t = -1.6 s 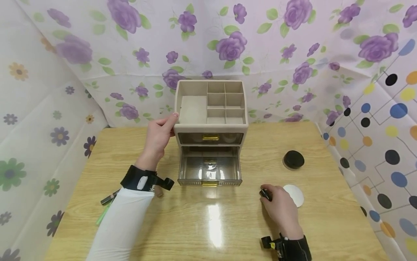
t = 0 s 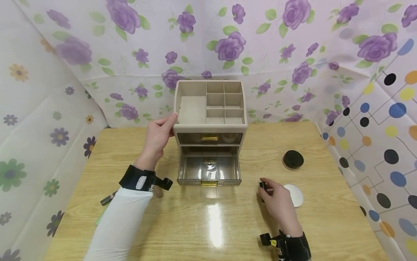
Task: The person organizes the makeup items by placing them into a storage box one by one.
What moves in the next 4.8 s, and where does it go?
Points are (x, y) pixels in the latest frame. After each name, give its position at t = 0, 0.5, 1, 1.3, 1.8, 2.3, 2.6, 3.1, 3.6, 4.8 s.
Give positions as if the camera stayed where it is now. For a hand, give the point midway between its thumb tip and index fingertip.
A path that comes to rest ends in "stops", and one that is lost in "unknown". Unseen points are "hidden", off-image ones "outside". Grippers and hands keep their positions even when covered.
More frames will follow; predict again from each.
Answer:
black lipstick tube: (263, 190) (259, 182) (246, 174) (235, 168) (223, 161) hidden hidden hidden hidden (232, 170)
right hand: (257, 182) (252, 168) (240, 162) (227, 159) (216, 155) (221, 164) (222, 166) (224, 164) (223, 164) (226, 135)

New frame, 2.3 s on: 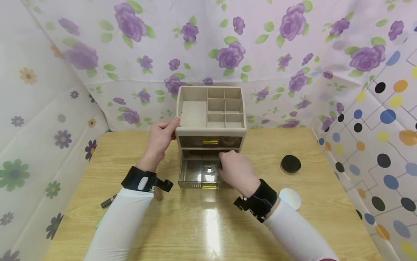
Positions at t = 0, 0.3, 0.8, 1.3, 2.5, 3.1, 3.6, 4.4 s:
right hand: (221, 167) (222, 169) (224, 167) (224, 167) (226, 138) (244, 121) (239, 125) (239, 124)

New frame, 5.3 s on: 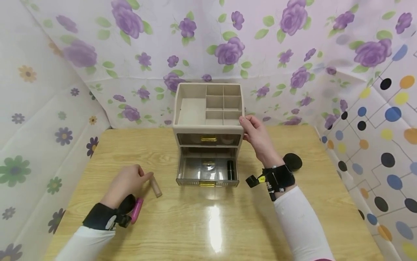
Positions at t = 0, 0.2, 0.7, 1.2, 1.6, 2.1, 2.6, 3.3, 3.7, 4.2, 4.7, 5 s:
beige lipstick tube: (155, 186) (155, 186) (157, 188) (156, 187) (155, 186) (153, 181) (156, 168) (179, 164) (195, 164) (212, 165) (217, 167) (218, 168)
left hand: (147, 176) (150, 181) (154, 183) (155, 183) (154, 183) (151, 178) (158, 162) (181, 153) (196, 154) (214, 159) (218, 163) (218, 159)

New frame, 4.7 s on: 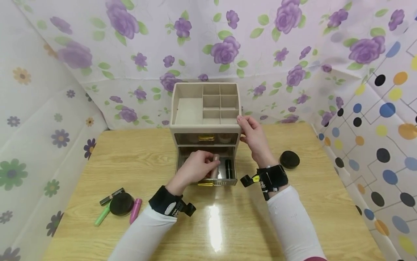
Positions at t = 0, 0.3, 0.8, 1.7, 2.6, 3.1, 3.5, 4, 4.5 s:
beige lipstick tube: (214, 166) (215, 167) (219, 168) stops
left hand: (216, 162) (216, 158) (219, 162) (220, 158) (220, 157) (213, 154) (204, 156) (159, 169) (141, 197)

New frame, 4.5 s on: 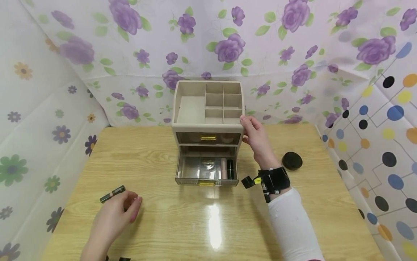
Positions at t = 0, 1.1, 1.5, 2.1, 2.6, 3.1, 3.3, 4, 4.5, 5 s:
pink lip balm tube: (137, 207) (144, 203) (149, 202) (150, 199) (150, 196) (150, 190) (150, 188) (158, 172) (180, 165) (198, 163)
left hand: (141, 195) (148, 200) (149, 203) (151, 194) (152, 192) (151, 186) (152, 184) (160, 167) (181, 159) (199, 155)

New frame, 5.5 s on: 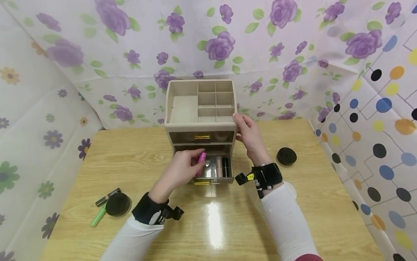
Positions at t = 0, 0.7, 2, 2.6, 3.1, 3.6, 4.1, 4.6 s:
pink lip balm tube: (201, 164) (208, 164) (213, 169) (213, 168) (212, 168) (210, 169) stops

